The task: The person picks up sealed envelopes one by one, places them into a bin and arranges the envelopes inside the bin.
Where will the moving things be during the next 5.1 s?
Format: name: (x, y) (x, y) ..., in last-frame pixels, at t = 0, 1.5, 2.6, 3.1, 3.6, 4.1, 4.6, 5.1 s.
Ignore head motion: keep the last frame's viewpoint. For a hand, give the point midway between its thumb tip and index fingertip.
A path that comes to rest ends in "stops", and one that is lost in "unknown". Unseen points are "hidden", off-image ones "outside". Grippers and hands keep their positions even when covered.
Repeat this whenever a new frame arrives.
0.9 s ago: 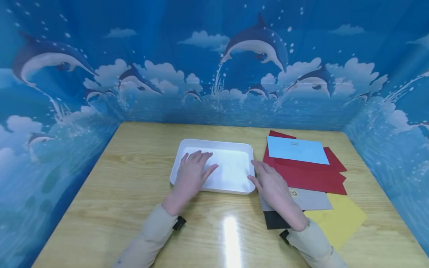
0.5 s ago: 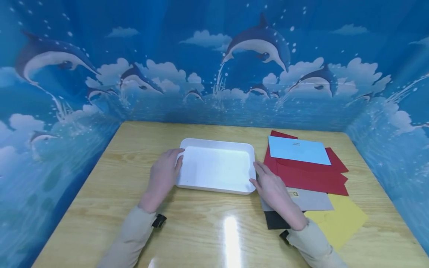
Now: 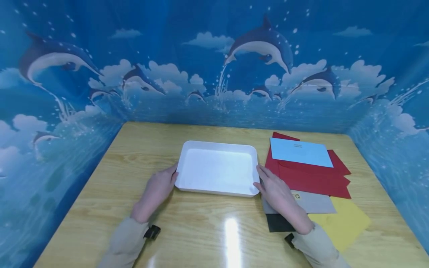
light blue envelope: (300, 153) (300, 153) (298, 152) (300, 155) (301, 152) (307, 145) (313, 153) (313, 160)
left hand: (176, 168) (191, 189) stops
right hand: (256, 177) (258, 180) (298, 147) (300, 148) (305, 139) (312, 131) (319, 137) (321, 142)

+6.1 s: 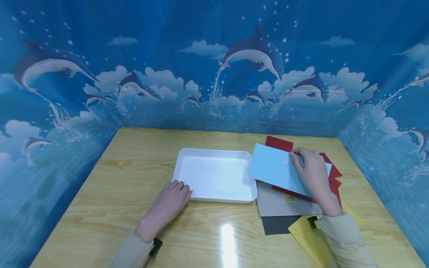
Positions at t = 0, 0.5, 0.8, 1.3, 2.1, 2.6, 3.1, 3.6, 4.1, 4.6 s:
light blue envelope: (290, 170) (275, 171) (266, 169) (253, 169) (233, 164) (220, 160) (219, 172) (218, 180) (218, 182) (217, 184)
right hand: (291, 154) (276, 155) (268, 154) (254, 153) (236, 149) (229, 146) (228, 160) (223, 167) (222, 170) (225, 173)

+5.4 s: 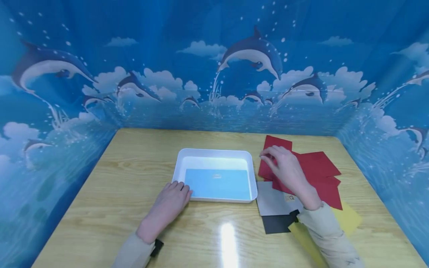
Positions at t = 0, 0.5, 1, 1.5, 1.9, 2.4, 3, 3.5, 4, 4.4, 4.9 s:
red envelope: (307, 185) (307, 185) (305, 185) (305, 186) (304, 188) (302, 182) (302, 179) (299, 173) (291, 167) (279, 162) (257, 159)
right hand: (261, 159) (295, 156) (303, 172) (303, 177) (303, 174) (301, 169) (297, 163) (294, 157) (287, 151) (276, 145) (255, 144)

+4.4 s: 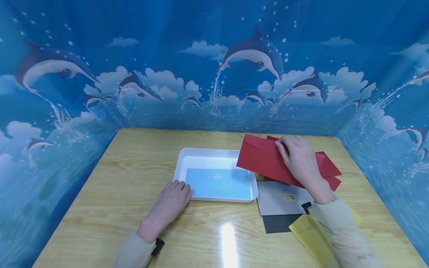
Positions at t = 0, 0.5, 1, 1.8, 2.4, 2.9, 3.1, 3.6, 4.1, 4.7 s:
red envelope: (280, 162) (257, 159) (241, 162) (220, 174) (218, 180) stops
right hand: (277, 145) (255, 143) (240, 148) (218, 163) (216, 168) (219, 172) (223, 172) (241, 169) (273, 169) (291, 183)

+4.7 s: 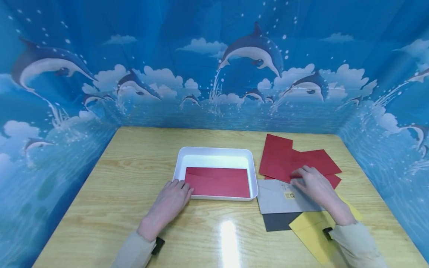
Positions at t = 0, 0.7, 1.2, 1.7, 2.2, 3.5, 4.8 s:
gray envelope with gold seal: (292, 196) (292, 196) (291, 201) (292, 201) (295, 197) (298, 174) (253, 172)
right hand: (291, 181) (290, 188) (291, 192) (293, 187) (296, 180) (305, 157) (257, 155)

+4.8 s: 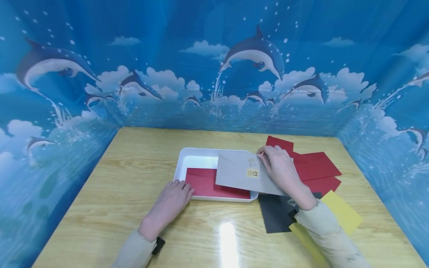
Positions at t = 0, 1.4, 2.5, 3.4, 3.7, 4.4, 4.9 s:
gray envelope with gold seal: (254, 173) (219, 181) stops
black envelope: (288, 211) (288, 211) (288, 211) (288, 206) (287, 205) (288, 207) (291, 202)
right hand: (257, 157) (226, 167) (273, 177) (290, 201) (289, 202) (291, 203) (291, 195)

